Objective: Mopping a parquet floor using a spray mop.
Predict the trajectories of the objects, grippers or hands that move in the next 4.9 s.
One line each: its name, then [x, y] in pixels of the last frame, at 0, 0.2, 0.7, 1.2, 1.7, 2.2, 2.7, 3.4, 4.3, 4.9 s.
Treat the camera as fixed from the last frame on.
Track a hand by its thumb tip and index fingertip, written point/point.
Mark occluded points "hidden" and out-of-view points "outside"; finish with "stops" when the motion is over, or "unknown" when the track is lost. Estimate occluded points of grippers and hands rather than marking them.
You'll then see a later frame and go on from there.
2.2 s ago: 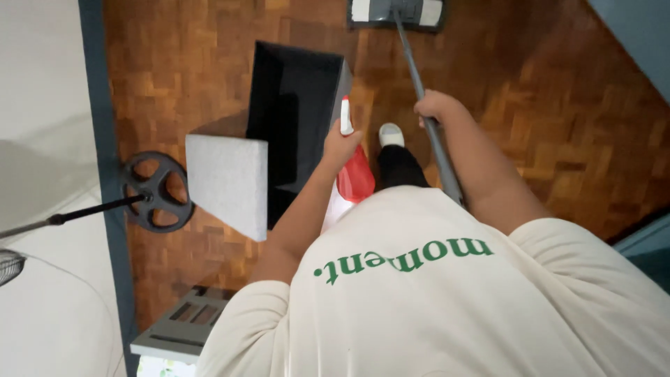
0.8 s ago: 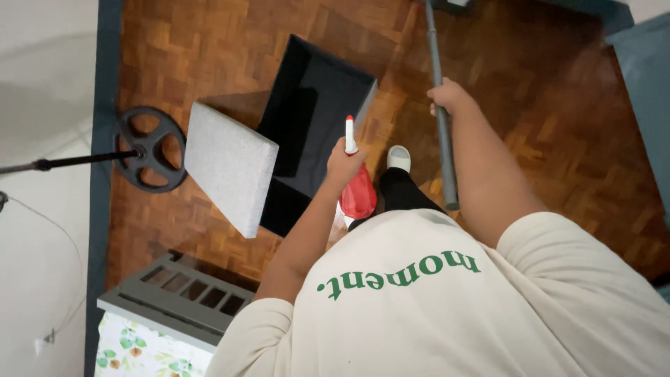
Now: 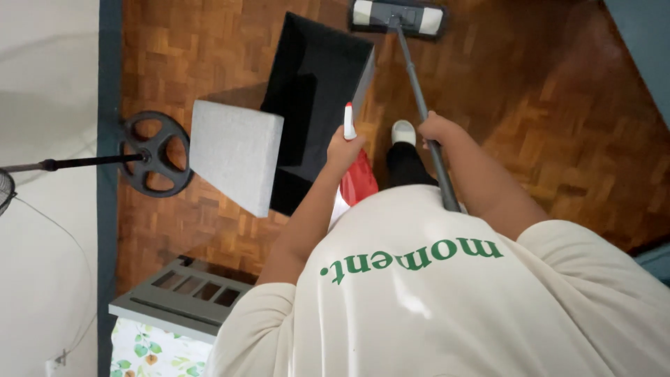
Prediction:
gray flat mop: [411, 73] [408, 95] [421, 118] [467, 148] [473, 190] [483, 295] [460, 319] [419, 315] [332, 315] [265, 297]
red spray bottle: [357, 173] [352, 189] [357, 226] [424, 272] [456, 325] outside [505, 375] [486, 367] outside outside
left hand: [366, 138]/[353, 127] [360, 157]/[346, 144] [353, 195]/[339, 187] [412, 247]/[389, 239] [439, 308]/[416, 298] [493, 367]/[471, 356] [475, 369]/[464, 361] [452, 360]/[443, 353] outside outside
right hand: [423, 130]/[431, 118] [419, 151]/[429, 140] [433, 164]/[441, 155] [487, 180]/[489, 174] [508, 222]/[507, 213] [549, 320]/[533, 289] [533, 327]/[511, 304] [480, 312]/[464, 294] [375, 324]/[372, 307] [292, 298]/[292, 290]

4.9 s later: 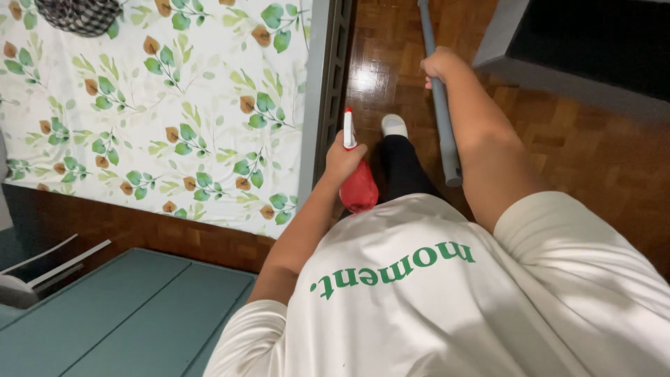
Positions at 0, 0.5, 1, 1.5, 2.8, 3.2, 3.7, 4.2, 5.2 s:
gray flat mop: [426, 21] outside [420, 80] [417, 169] outside outside [433, 92] [419, 176] [453, 244]
red spray bottle: [357, 182] [365, 176] [355, 204] [350, 229] [386, 142] [384, 163] [354, 222] [352, 259] [388, 308]
left hand: [361, 149]/[355, 136] [369, 142]/[362, 129] [368, 174]/[358, 156] [366, 206]/[360, 188] [390, 110]/[384, 91] [388, 132]/[381, 112] [375, 195]/[360, 166] [372, 239]/[362, 210] [414, 297]/[409, 270]
right hand: [428, 67]/[431, 64] [433, 31]/[433, 29] [422, 137]/[429, 130] [416, 226]/[429, 215] outside [444, 8]/[447, 7] [420, 143]/[430, 137] [412, 230]/[419, 223] [441, 295]/[447, 288]

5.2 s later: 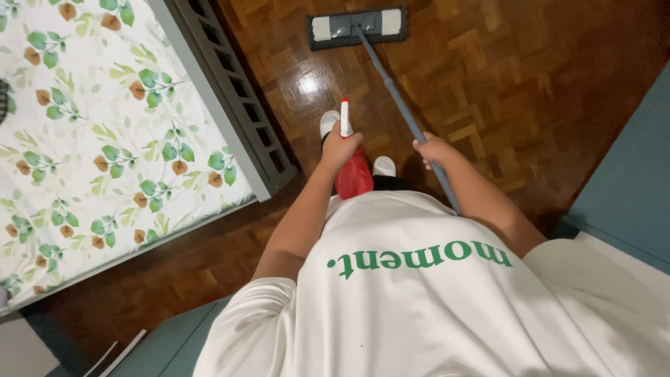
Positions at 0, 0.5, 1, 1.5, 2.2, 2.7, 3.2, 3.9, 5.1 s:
gray flat mop: [389, 84] [376, 14] [401, 76] [407, 90] [305, 18] outside outside outside outside
red spray bottle: [353, 171] [310, 134] [338, 147] [353, 158] [282, 53] outside outside outside outside
left hand: [363, 136]/[348, 121] [316, 95]/[304, 87] [353, 110]/[342, 98] [370, 124]/[360, 109] [277, 26]/outside outside outside outside outside
right hand: [414, 143]/[421, 138] [394, 70]/[403, 69] [420, 140]/[430, 134] [422, 153]/[432, 148] outside/[312, 8] outside outside outside outside

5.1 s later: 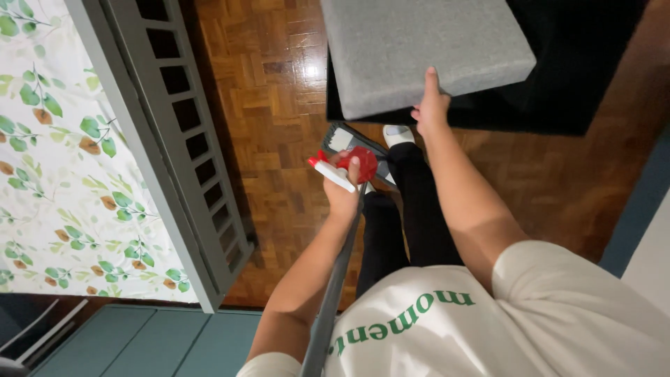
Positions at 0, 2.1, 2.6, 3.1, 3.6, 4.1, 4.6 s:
gray flat mop: [354, 225] [330, 264] [326, 276] [320, 278] [329, 300] [421, 284] [448, 251]
red spray bottle: [354, 165] [343, 211] [332, 213] [337, 226] [365, 218] [487, 173] [490, 144]
gray fabric ottoman lid: [424, 50] [502, 125] [436, 224] [478, 89] [436, 102] [488, 73] [441, 68]
left hand: [355, 162]/[347, 154] [337, 193]/[328, 183] [326, 200]/[315, 186] [333, 207]/[325, 193] [379, 213]/[373, 214] [492, 183]/[494, 155] [500, 153]/[494, 121]
right hand: [434, 70]/[420, 86] outside [567, 195]/[577, 203] outside [588, 88]/[613, 85] [660, 63]/[669, 58] [607, 59]/[603, 69]

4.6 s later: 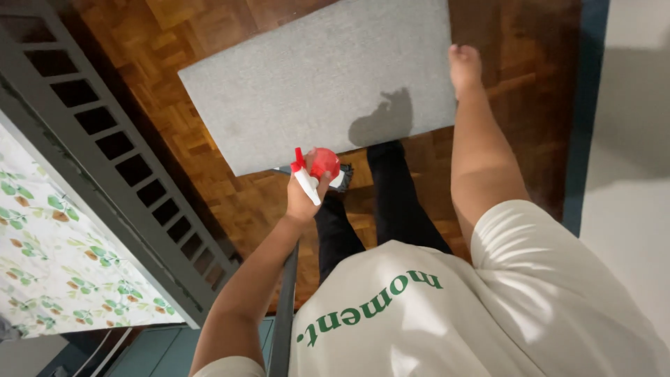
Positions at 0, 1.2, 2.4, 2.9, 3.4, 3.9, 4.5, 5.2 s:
gray flat mop: [290, 267] [413, 241] [573, 196] [580, 131] outside outside outside outside
red spray bottle: [319, 168] [342, 252] [506, 265] [504, 201] [488, 157] [528, 118] [491, 145] [383, 209]
gray fabric ottoman lid: [327, 84] [330, 115] stops
left hand: [332, 173]/[317, 149] [331, 249]/[315, 234] [520, 250]/[495, 225] [520, 195]/[500, 161] [502, 135]/[457, 114] [519, 99]/[480, 98] [474, 128]/[429, 138] [365, 202]/[332, 213]
right hand: [452, 47]/[461, 52] [382, 238]/[391, 244] [575, 240]/[580, 221] [588, 184]/[593, 164] [643, 35]/[653, 15] outside outside outside

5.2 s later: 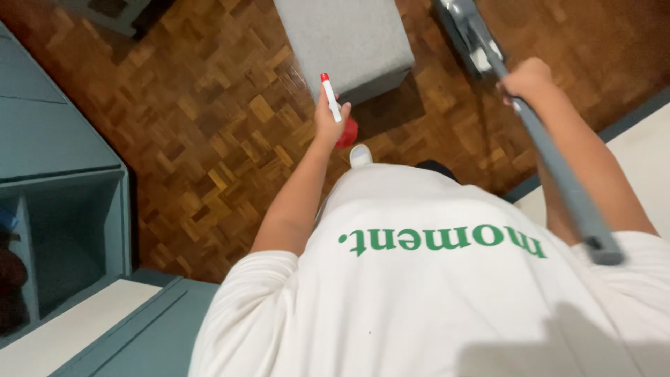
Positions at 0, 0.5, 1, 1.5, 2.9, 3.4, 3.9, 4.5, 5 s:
gray flat mop: [500, 71] outside [474, 37] [458, 41] [387, 3] outside [339, 8] [297, 14] [274, 29]
red spray bottle: [343, 126] [337, 95] [375, 82] [358, 105] [291, 69] [263, 52] [220, 59] [157, 54] [112, 26]
left hand: [346, 107]/[325, 83] [339, 76]/[308, 56] [371, 61]/[339, 61] [353, 83]/[321, 78] [274, 52]/[250, 65] [245, 33]/[223, 44] [208, 35]/[195, 41] [156, 34]/[130, 23] [117, 7]/outside
right hand: [502, 91]/[511, 99] [479, 57]/[483, 48] [515, 73]/[511, 66] [504, 76]/[501, 64] [427, 23]/[433, 17] [419, 17]/[419, 12] [376, 44]/[378, 42] [307, 49]/[309, 54] [272, 62]/[273, 66]

